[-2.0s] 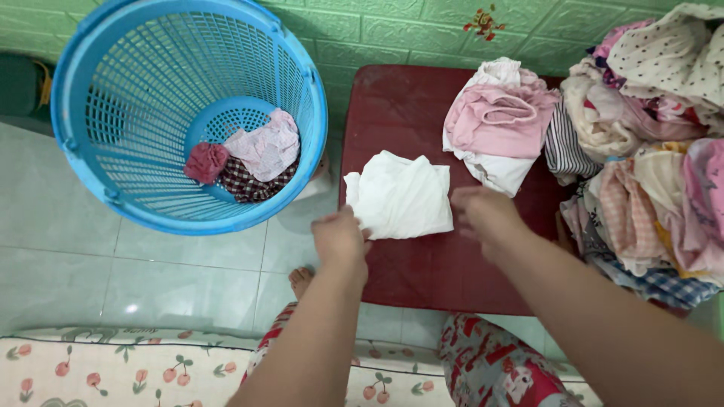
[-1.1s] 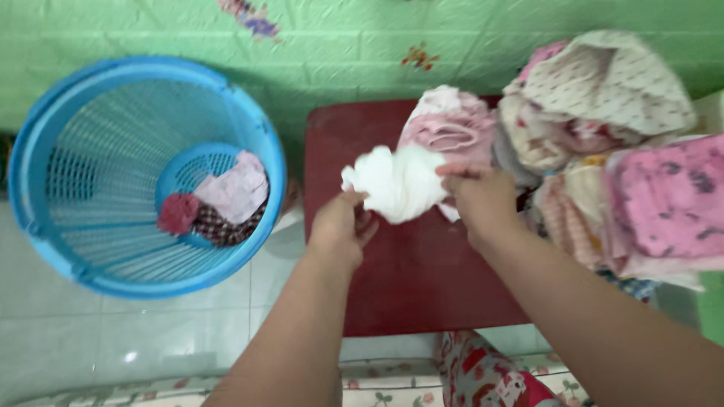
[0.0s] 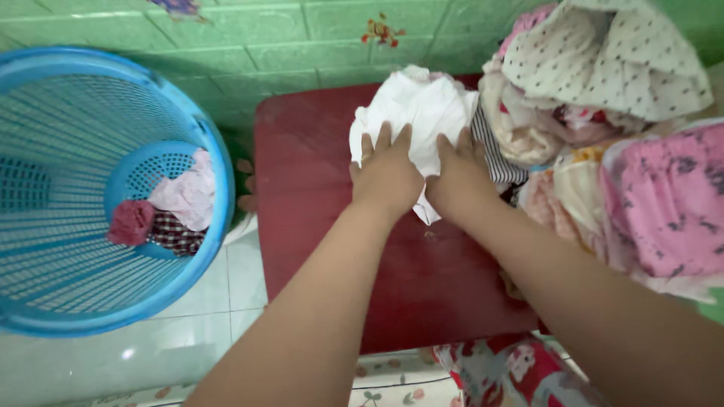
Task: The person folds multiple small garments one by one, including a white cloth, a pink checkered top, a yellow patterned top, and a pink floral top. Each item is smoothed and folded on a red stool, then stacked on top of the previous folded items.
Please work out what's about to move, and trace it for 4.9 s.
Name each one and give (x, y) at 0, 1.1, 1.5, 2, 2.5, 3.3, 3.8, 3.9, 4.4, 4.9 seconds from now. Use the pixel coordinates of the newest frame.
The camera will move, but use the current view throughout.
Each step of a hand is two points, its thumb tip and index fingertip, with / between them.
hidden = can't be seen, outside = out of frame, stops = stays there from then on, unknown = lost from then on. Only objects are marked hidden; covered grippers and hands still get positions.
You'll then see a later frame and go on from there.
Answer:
white cloth: (414, 119) (397, 156) stops
pink checkered top: (187, 194) (187, 194) (187, 194) (204, 175) (204, 170) (102, 196) outside outside outside outside
dark plaid garment: (175, 234) (175, 234) (175, 234) (175, 234) (175, 234) (163, 226) (20, 250) outside outside outside
left hand: (411, 173)/(406, 123) (133, 211)/(127, 190) (135, 209)/(134, 201) (191, 198)/(203, 203) (191, 194)/(205, 200) (110, 198)/(128, 195) outside outside outside outside
right hand: (431, 181)/(444, 133) (117, 220)/(120, 194) (153, 213)/(151, 193) (227, 222)/(228, 210) (228, 203)/(224, 180) (95, 238)/(82, 222) outside outside outside unknown

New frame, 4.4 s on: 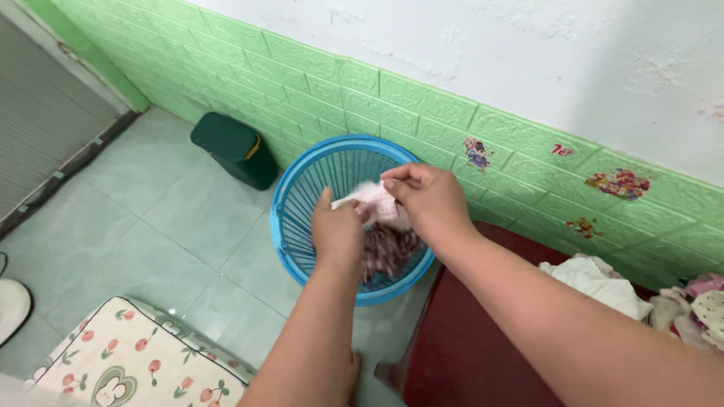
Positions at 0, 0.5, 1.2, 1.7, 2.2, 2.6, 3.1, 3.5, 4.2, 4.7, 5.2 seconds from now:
pink checkered top: (373, 202) (457, 216) (682, 341) outside (658, 367) (596, 295) (614, 354) (649, 346) (653, 363) (614, 342) (515, 302)
dark plaid garment: (387, 249) (433, 281) outside stops
left hand: (349, 201)/(340, 186) (420, 205)/(423, 202) (675, 229)/(718, 244) (597, 247)/(566, 256) (591, 263)/(613, 268) (626, 302)/(613, 280) (591, 306)/(595, 292) (585, 308)/(571, 293) (564, 323)/(569, 299) (541, 315)/(546, 288) (558, 286)/(557, 281)
right hand: (387, 184)/(384, 180) (510, 138)/(502, 133) outside/(638, 295) outside outside/(682, 312) (711, 336)/outside (644, 330)/(652, 322) (715, 331)/(706, 320) outside outside (646, 340)/(640, 316)

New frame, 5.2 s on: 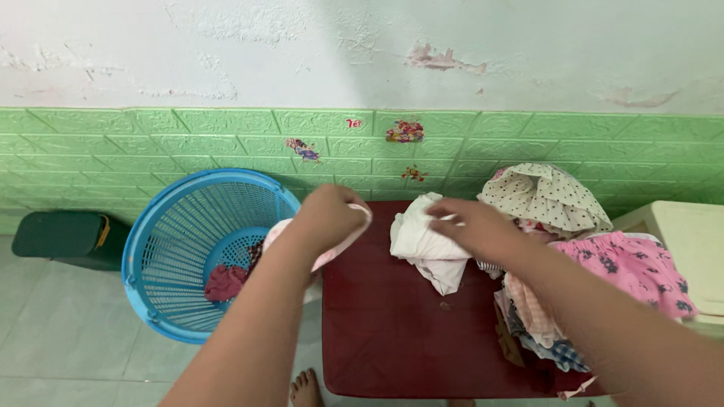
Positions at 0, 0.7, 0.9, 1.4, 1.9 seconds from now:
pink checkered top: (334, 243) (406, 262) (400, 243) (403, 243) (406, 273)
left hand: (360, 217)/(364, 214) (342, 223)/(348, 216) (310, 230)/(319, 220) (317, 237)/(331, 218) (366, 332)/(365, 313)
right hand: (430, 227)/(429, 213) (490, 240)/(478, 230) (498, 234)/(501, 227) (498, 215)/(487, 199) (464, 309)/(465, 303)

